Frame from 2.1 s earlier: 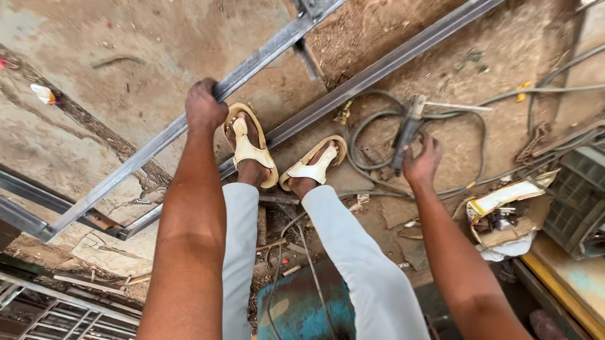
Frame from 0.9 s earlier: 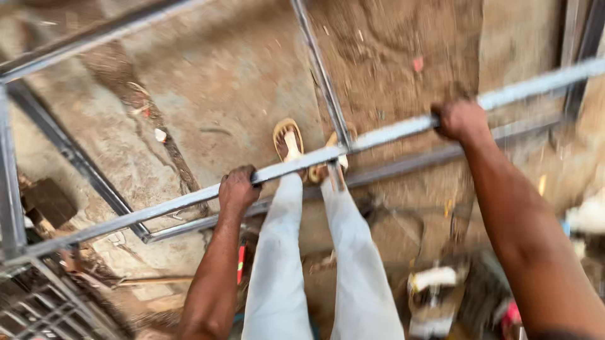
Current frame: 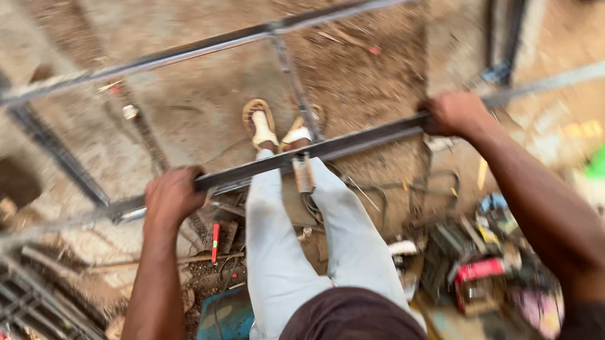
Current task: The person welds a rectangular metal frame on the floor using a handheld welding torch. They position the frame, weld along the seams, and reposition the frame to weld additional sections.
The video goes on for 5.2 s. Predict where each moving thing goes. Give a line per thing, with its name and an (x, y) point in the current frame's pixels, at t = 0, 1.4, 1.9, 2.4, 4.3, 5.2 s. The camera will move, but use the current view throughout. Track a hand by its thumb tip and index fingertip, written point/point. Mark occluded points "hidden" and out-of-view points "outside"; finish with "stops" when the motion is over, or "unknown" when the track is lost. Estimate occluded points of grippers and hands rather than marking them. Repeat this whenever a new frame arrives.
rectangular metal frame with crossbars: (291, 80) (292, 109) (269, 80) (298, 35) (304, 25) (257, 58)
left hand: (201, 188)/(204, 178) (179, 162)/(179, 147) (158, 110)/(160, 93) (159, 18)/outside outside (73, 17)/(81, 10)
right hand: (427, 125)/(422, 114) (390, 108)/(394, 89) (371, 33)/(375, 23) outside outside (230, 143)/(237, 139)

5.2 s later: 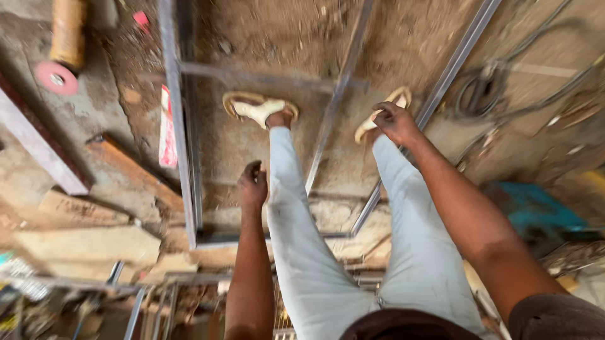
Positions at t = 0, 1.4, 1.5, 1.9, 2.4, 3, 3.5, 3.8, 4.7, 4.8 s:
welding torch (electrode holder with rod): (482, 87) (419, 100) (394, 114) (344, 140) (335, 141) (325, 137) (326, 135) stops
left hand: (263, 168)/(259, 161) (363, 158)/(351, 146) (365, 154)/(351, 139) (327, 163)/(321, 152) (333, 183)/(315, 160) (331, 183)/(307, 166) stops
right hand: (377, 118)/(376, 110) (411, 111)/(412, 107) (388, 132)/(389, 122) (338, 160)/(341, 139) (317, 149)/(335, 132) (308, 145)/(328, 135) (308, 144)/(325, 134) stops

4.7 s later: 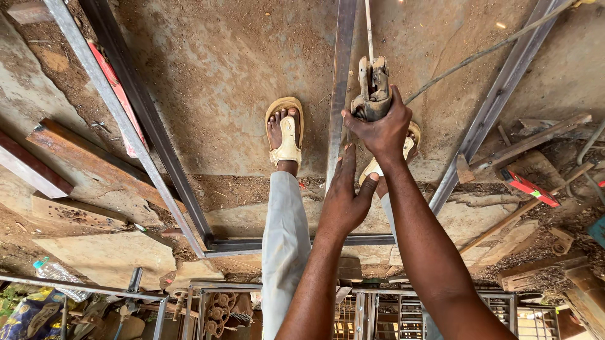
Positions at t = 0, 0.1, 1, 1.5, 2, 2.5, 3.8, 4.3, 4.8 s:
welding torch (electrode holder with rod): (372, 93) (373, 92) (372, 89) (372, 87) (371, 87) (369, 85) (368, 82) (366, 79) (361, 75)
left hand: (378, 175)/(350, 145) (377, 176)/(349, 146) (378, 174)/(350, 145) (378, 173)/(351, 145) (377, 173)/(351, 145) (377, 174)/(352, 146) (377, 173)/(352, 145) (355, 146)/(328, 119) (358, 124)/(340, 102)
right hand: (344, 109)/(372, 91) (343, 109)/(372, 91) (342, 106)/(369, 88) (341, 103)/(370, 88) (341, 103)/(371, 87) (341, 102)/(368, 88) (341, 101)/(368, 88) (342, 98)/(372, 85) (340, 94)/(371, 74)

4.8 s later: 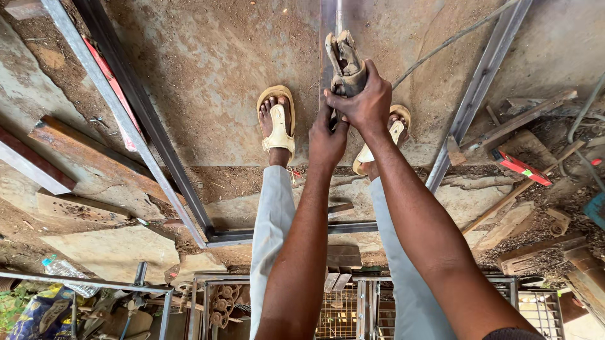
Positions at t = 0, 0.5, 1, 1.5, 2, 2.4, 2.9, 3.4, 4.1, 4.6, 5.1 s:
welding torch (electrode holder with rod): (347, 70) (346, 69) (346, 69) (347, 68) (364, 68) (361, 64) (361, 66) (386, 74) (382, 73) (381, 74) (386, 92)
left hand: (346, 119)/(328, 98) (346, 118)/(331, 99) (346, 117)/(331, 101) (347, 115)/(331, 99) (350, 116)/(334, 93) (347, 116)/(331, 93) (347, 117)/(330, 93) (356, 112)/(350, 92) (368, 105)/(360, 84) (365, 104)/(358, 85) (343, 126)/(341, 109)
right hand: (326, 89)/(356, 68) (326, 90)/(353, 73) (326, 90)/(351, 70) (327, 88)/(354, 70) (337, 86)/(359, 68) (334, 87)/(355, 66) (333, 85)/(355, 68) (369, 73)/(376, 69) (383, 64)/(371, 63) (382, 66)/(369, 63) (350, 102)/(367, 88)

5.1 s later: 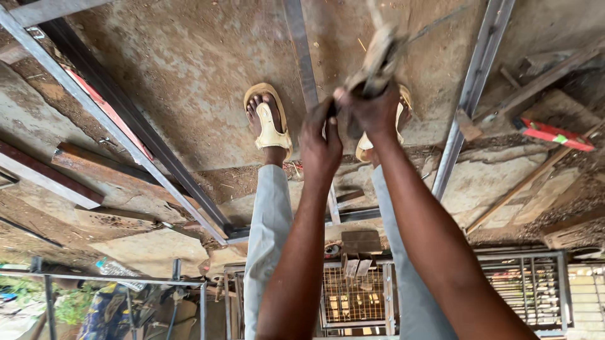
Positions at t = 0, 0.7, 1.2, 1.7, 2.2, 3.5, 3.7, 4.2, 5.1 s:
welding torch (electrode holder with rod): (374, 71) (314, 66) (318, 63) (318, 58) (317, 58) (323, 55) (323, 55) (323, 55) (327, 52)
left hand: (331, 113)/(327, 95) (306, 107)/(299, 91) (308, 103)/(301, 87) (310, 100)/(302, 85) (310, 99)/(303, 84) (312, 97)/(304, 83) stops
right hand: (336, 86)/(355, 68) (293, 89)/(318, 63) (295, 86)/(318, 62) (296, 83)/(320, 59) (297, 84)/(319, 62) (299, 80)/(322, 53) (297, 81)/(322, 54) (300, 80)/(322, 53) (303, 79)/(325, 52)

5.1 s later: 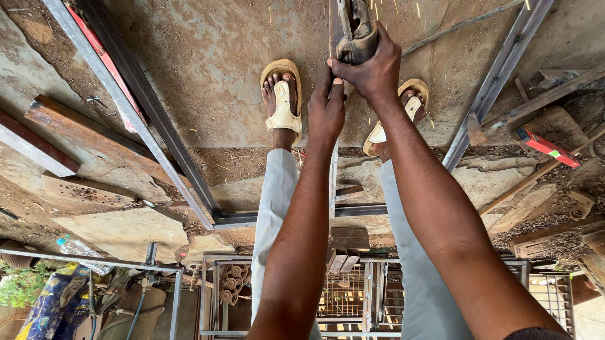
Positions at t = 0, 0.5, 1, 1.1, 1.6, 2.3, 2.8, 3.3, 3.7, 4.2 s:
welding torch (electrode holder with rod): (357, 37) (357, 37) (357, 37) (357, 38) (356, 36) (365, 34) (317, 54) (190, 33) outside outside
left hand: (338, 80)/(329, 64) (338, 78)/(330, 64) (339, 79)/(330, 62) (338, 79)/(331, 63) (339, 77)/(331, 63) (349, 76)/(337, 55) (350, 101)/(328, 79) (261, 48)/(229, 44) (239, 0)/(218, 3) outside
right hand: (330, 61)/(356, 36) (328, 57)/(356, 35) (330, 60)/(356, 39) (330, 60)/(356, 39) (330, 60)/(356, 38) (337, 56)/(365, 31) (297, 88)/(317, 44) (176, 65)/(171, 22) (164, 20)/outside (157, 13)/outside

